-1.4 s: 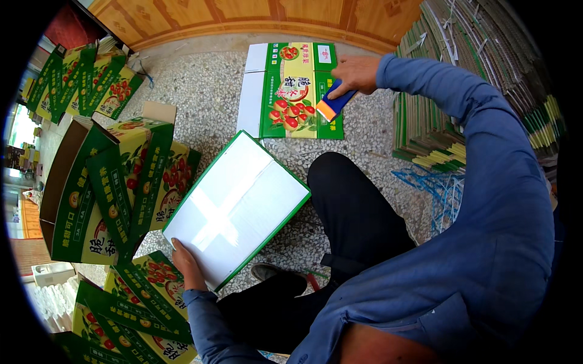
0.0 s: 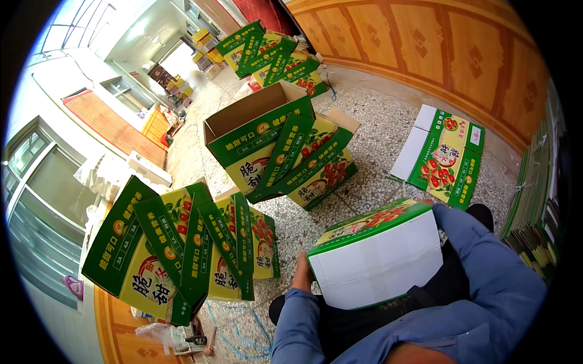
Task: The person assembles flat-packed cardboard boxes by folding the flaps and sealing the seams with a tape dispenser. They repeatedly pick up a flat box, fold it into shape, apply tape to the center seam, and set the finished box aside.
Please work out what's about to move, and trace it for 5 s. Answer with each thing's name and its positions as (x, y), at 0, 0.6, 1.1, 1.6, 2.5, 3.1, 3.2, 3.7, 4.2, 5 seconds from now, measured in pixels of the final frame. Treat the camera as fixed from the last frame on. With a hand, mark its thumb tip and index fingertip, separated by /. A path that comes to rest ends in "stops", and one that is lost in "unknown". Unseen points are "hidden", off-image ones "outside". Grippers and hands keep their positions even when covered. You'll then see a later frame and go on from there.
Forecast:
green and yellow printed cardboard box: (375, 255) (353, 216) (361, 211) (373, 194) (368, 193) (376, 185) (375, 195) (369, 198) (333, 245) (333, 245)
plain brown cardboard sheet: hidden hidden (276, 360) (316, 361) (320, 362) (324, 359) outside outside (252, 304) (350, 208)
left hand: (305, 249)/(320, 250) (291, 251)/(306, 243) (294, 247)/(293, 246) (325, 362)/outside (343, 360)/(348, 362) (349, 356)/(359, 354) (346, 363)/(352, 362) (328, 362)/(332, 360) (285, 320)/(296, 316) (390, 245)/(399, 246)
right hand: (413, 202)/(416, 203) (420, 184)/(411, 186) (411, 193)/(412, 189) (423, 171)/(422, 172) (418, 174)/(419, 175) (430, 160)/(427, 161) (428, 170)/(427, 171) (420, 177)/(422, 174) (333, 294)/(324, 274) (397, 201)/(394, 188)

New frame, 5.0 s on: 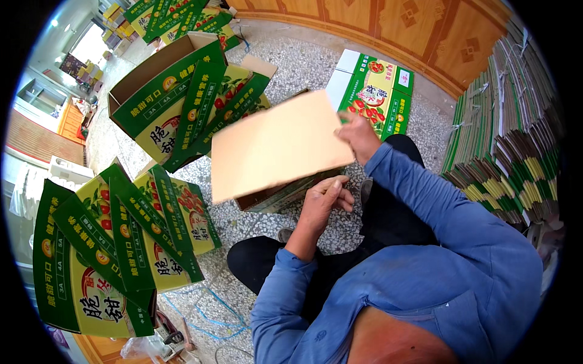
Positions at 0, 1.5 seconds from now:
green and yellow printed cardboard box: (284, 193) (289, 136)
plain brown cardboard sheet: (281, 146) (294, 155)
left hand: (338, 182)/(347, 182) (238, 185)/(236, 189)
right hand: (335, 132)/(329, 119) (356, 114)/(357, 115)

